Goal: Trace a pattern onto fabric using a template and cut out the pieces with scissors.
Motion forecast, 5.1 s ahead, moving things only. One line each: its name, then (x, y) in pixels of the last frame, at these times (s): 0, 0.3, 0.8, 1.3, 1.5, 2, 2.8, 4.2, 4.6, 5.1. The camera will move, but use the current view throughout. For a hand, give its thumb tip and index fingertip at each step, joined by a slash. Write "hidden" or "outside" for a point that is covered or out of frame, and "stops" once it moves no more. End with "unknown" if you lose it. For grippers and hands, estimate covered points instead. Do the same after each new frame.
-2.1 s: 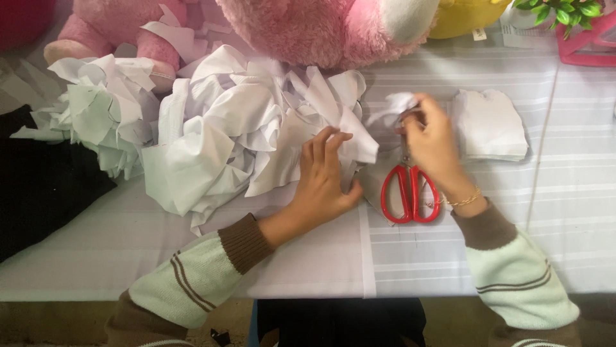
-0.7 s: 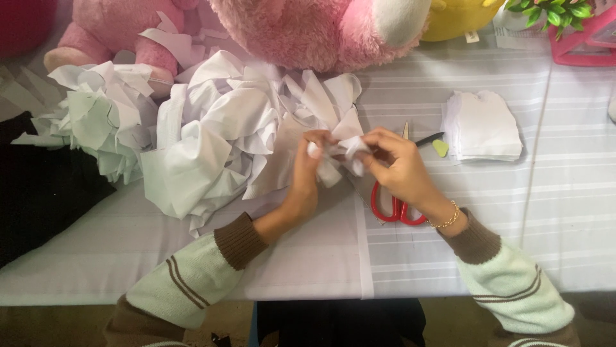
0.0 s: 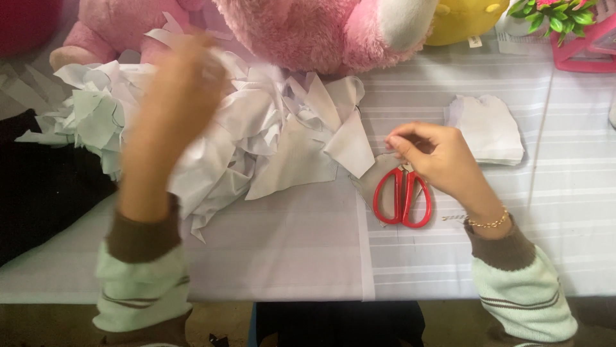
red-handled scissors: (403, 187) (403, 187) (400, 193) (418, 193) (427, 198) stops
vest-shaped cardboard template: (375, 183) (375, 183) (375, 183) (375, 183) (375, 183) (375, 183) (375, 183) (384, 184) (403, 113) (367, 120)
angular white fabric piece: (348, 143) (348, 143) (348, 143) (354, 141) (350, 138) (327, 146) (345, 155) (321, 123) (319, 126) (342, 149)
crumpled white fabric scraps: (212, 70) (129, 87) (106, 90) stops
left hand: (219, 75)/(229, 77) (120, 55)/(62, 44) (272, 95)/(279, 80) (339, 158)/(341, 153) (338, 141)/(340, 130) (318, 119)/(319, 130) (336, 135)/(325, 135) (280, 88)/(296, 84) (297, 97)/(307, 97) (330, 133)/(340, 138)
right hand: (393, 140)/(388, 145) (381, 164)/(400, 170) (388, 165)/(402, 153) (411, 156)/(410, 144) (417, 168)/(414, 156) (362, 171)/(375, 151) (374, 151)/(373, 169) (377, 179)/(380, 154) (418, 109)/(436, 79) (374, 146)/(372, 137)

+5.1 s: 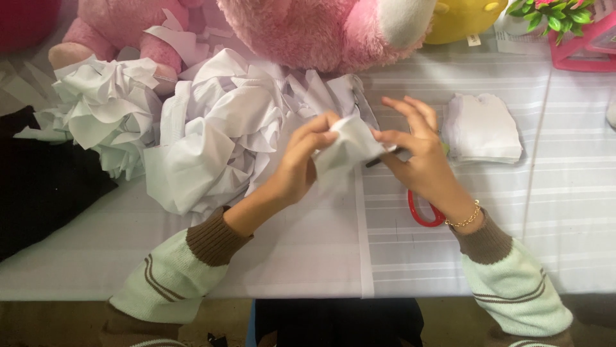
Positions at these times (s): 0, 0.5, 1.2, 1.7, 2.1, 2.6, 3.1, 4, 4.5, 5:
vest-shaped cardboard template: (371, 120) (364, 103) stops
angular white fabric piece: (345, 149) (337, 135) (327, 124) (340, 152) (358, 187) (351, 183) (351, 167) (354, 161) (379, 159) (362, 147)
left hand: (332, 133)/(341, 138) (308, 102)/(315, 112) (305, 101)/(313, 96) (319, 99)/(332, 95) (368, 161)/(368, 198) (317, 152)/(313, 139) (310, 140)/(321, 115) (354, 205)/(370, 200) (357, 178)/(371, 154) (323, 123)/(329, 116)
right hand: (375, 146)/(373, 137) (389, 137)/(385, 135) (374, 146)/(375, 126) (374, 163)/(377, 156) (395, 152)/(378, 147) (378, 154)/(381, 134) (402, 136)/(395, 116) (378, 161)/(372, 132) (398, 145)/(390, 146) (417, 137)/(406, 128)

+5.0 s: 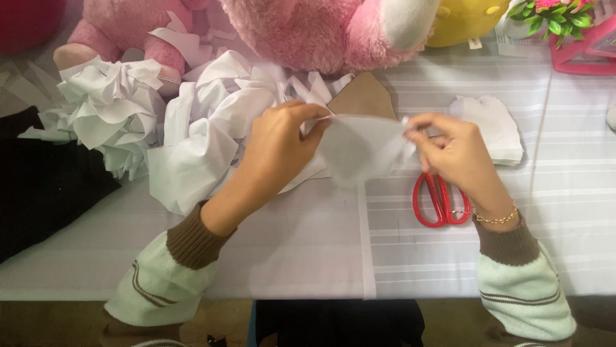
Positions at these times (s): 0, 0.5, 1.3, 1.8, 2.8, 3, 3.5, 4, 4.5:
red-handled scissors: (438, 193) (438, 193) (438, 193) (438, 193) (446, 193) (453, 201) stops
angular white fabric piece: (362, 147) (357, 128) (366, 193) (371, 184) (371, 184) (371, 184) (371, 184) (367, 200) (377, 204)
left hand: (323, 124)/(329, 117) (312, 155)/(323, 151) (327, 237)/(309, 226) (383, 231)/(399, 201) (386, 257)/(403, 216) (388, 259)/(406, 213) (387, 244)/(405, 215) (318, 230)/(311, 206) (354, 211)/(350, 187)
right hand: (416, 138)/(405, 129) (400, 149)/(397, 142) (399, 167)/(395, 163) (394, 132)/(397, 115) (433, 161)/(437, 153) (446, 173)/(442, 162) (410, 191)/(423, 184) (403, 227)/(408, 223) (371, 164)/(370, 148)

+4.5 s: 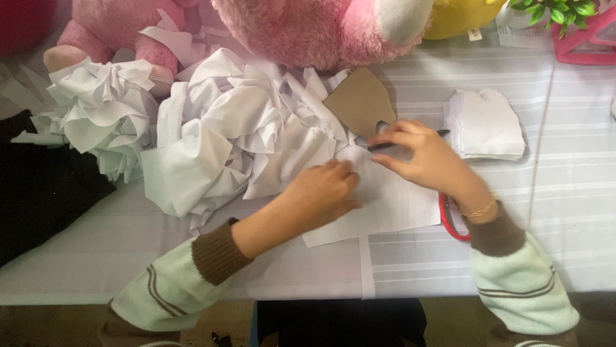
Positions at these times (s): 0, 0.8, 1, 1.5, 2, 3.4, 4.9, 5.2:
vest-shaped cardboard template: (360, 101) (360, 101) (360, 101) (360, 101) (360, 101) (360, 101) (409, 74) (397, 103)
angular white fabric piece: (377, 200) (377, 200) (377, 200) (368, 196) (367, 199) (361, 217) (364, 203) (365, 207)
left hand: (355, 206)/(350, 182) (357, 231)/(357, 187) (344, 234)/(346, 190) (313, 234)/(318, 219) (307, 233)/(312, 225) (315, 192)/(315, 185) (374, 273)/(388, 200) (388, 284)/(391, 208)
right hand: (371, 159)/(370, 142) (364, 153)/(362, 130) (382, 160)/(383, 147) (413, 222)/(421, 226) (421, 233)/(420, 237) (389, 154)/(385, 141) (445, 91)/(438, 90) (440, 100)/(445, 87)

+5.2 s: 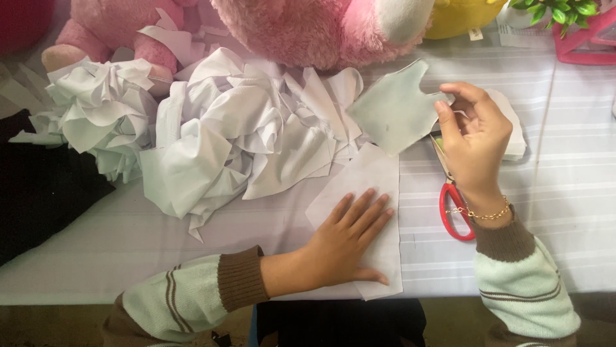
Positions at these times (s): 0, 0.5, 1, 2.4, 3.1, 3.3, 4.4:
vest-shaped cardboard template: (396, 108) (392, 151) (367, 225) (363, 212) (364, 215) stops
left hand: (388, 286)/(391, 210) (336, 204)/(342, 195) (322, 184)/(327, 187) (376, 329)/(392, 258) (375, 333)/(393, 264) (373, 333)/(393, 265) (371, 338)/(393, 270)
right hand: (440, 102)/(445, 89) (425, 124)/(428, 107) (379, 195)/(370, 183) (373, 184)/(377, 177) (372, 185)/(377, 179) (371, 187)/(377, 181) (374, 192)/(383, 186)

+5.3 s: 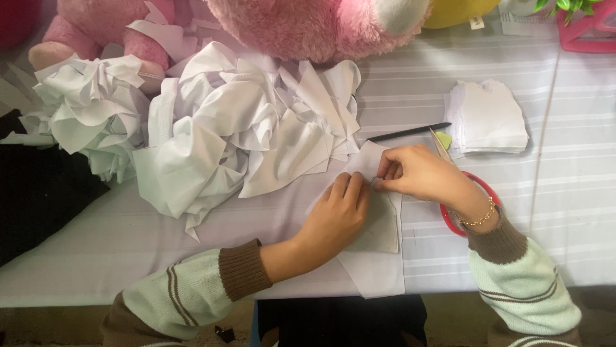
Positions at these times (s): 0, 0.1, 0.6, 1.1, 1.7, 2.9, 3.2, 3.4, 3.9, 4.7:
black pen: (409, 132) (409, 132) (409, 132) (409, 132) (403, 132) (441, 192) (438, 194) (438, 189) (436, 190) (443, 197)
left hand: (356, 202)/(361, 187) (356, 203)/(362, 189) (360, 201)/(365, 185) (365, 252)/(372, 206) (375, 258)/(372, 207) (382, 238)/(387, 211) (384, 247)/(393, 213) stops
right hand: (376, 189)/(380, 181) (376, 188)/(380, 179) (376, 188)/(385, 182) (376, 187)/(383, 184) (397, 139)/(396, 123) (434, 187)/(434, 190) (430, 189)/(429, 193) (433, 186)/(431, 189) (423, 183)/(427, 190) (430, 187)/(437, 196)

